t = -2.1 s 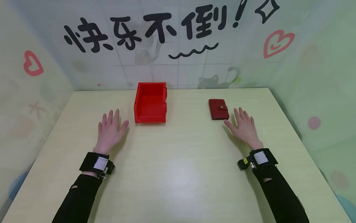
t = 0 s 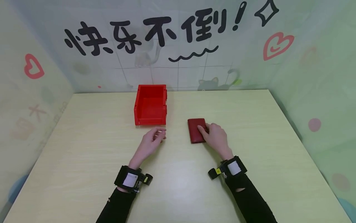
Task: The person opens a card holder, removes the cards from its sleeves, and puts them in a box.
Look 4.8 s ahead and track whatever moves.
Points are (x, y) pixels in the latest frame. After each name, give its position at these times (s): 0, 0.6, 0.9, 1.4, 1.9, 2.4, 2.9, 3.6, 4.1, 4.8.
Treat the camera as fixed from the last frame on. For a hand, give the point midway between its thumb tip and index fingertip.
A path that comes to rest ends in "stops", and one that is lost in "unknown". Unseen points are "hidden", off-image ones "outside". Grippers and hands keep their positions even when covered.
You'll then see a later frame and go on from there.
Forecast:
dark red card holder: (197, 131) (187, 138) (185, 138) (184, 141) (185, 141) (187, 141) (186, 141) (189, 142) (189, 144) (180, 147)
left hand: (164, 131) (173, 132) (175, 131) (178, 133) (179, 134) (180, 134) (180, 134) (184, 131) (180, 130) (166, 136)
right hand: (199, 130) (188, 136) (187, 135) (185, 139) (186, 136) (193, 135) (199, 132) (190, 135) (190, 136) (190, 138)

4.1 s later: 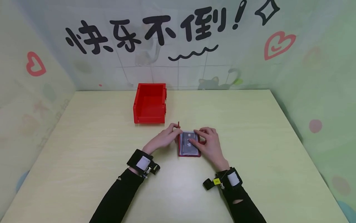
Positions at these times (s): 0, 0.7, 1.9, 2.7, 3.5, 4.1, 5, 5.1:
dark red card holder: (188, 144) (178, 146) (178, 148) stops
black VIP card: (190, 144) (190, 144) (186, 146) (186, 147) (180, 146) (168, 141) (153, 112) (153, 110)
left hand: (179, 129) (165, 135) (177, 141) (174, 142) (175, 143) (165, 136) (148, 108) (147, 106)
right hand: (189, 135) (189, 137) (186, 139) (186, 138) (186, 138) (186, 138) (185, 146) (184, 148)

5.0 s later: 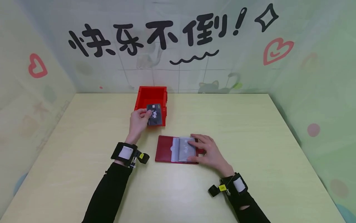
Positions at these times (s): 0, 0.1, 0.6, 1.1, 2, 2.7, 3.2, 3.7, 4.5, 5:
left hand: (149, 110) (149, 108) (148, 105) (151, 105) (156, 115) (169, 126) (180, 143) (179, 143) (180, 138) (180, 135)
right hand: (186, 149) (185, 151) (184, 151) (185, 149) (186, 149) (186, 148) (187, 144) (187, 138) stops

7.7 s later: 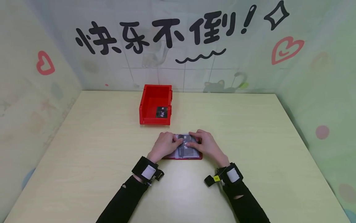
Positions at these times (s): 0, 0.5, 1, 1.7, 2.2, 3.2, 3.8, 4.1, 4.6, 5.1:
black VIP card: (188, 146) (185, 145) (178, 144) (163, 129) (158, 112) (161, 110) stops
left hand: (179, 143) (178, 143) (172, 141) (159, 126) (152, 109) (157, 108) (160, 116) (159, 116) (163, 122) (169, 138)

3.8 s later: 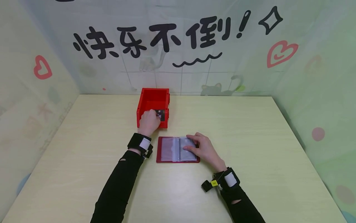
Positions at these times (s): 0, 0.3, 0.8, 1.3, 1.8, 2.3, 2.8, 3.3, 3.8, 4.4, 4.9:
left hand: (157, 119) (157, 119) (160, 125) (167, 141) (171, 143) (170, 141) (169, 143) (164, 142) (164, 140) (174, 145) (175, 146)
right hand: (183, 141) (183, 141) (185, 141) (186, 139) (186, 139) (178, 143) (176, 147) (184, 141) stops

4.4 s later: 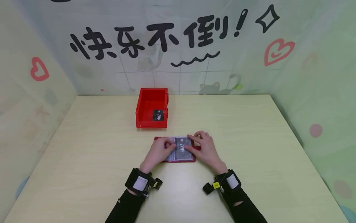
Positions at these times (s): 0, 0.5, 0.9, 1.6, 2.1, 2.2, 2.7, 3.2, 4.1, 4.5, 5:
black VIP card: (184, 149) (183, 149) (183, 148) (181, 148) (178, 148) (177, 148) (169, 146) (164, 141) (156, 116) (156, 111) (159, 112)
left hand: (173, 145) (174, 145) (175, 146) (173, 146) (173, 146) (172, 146) (167, 141) (158, 135) (149, 112) (150, 108) (154, 108)

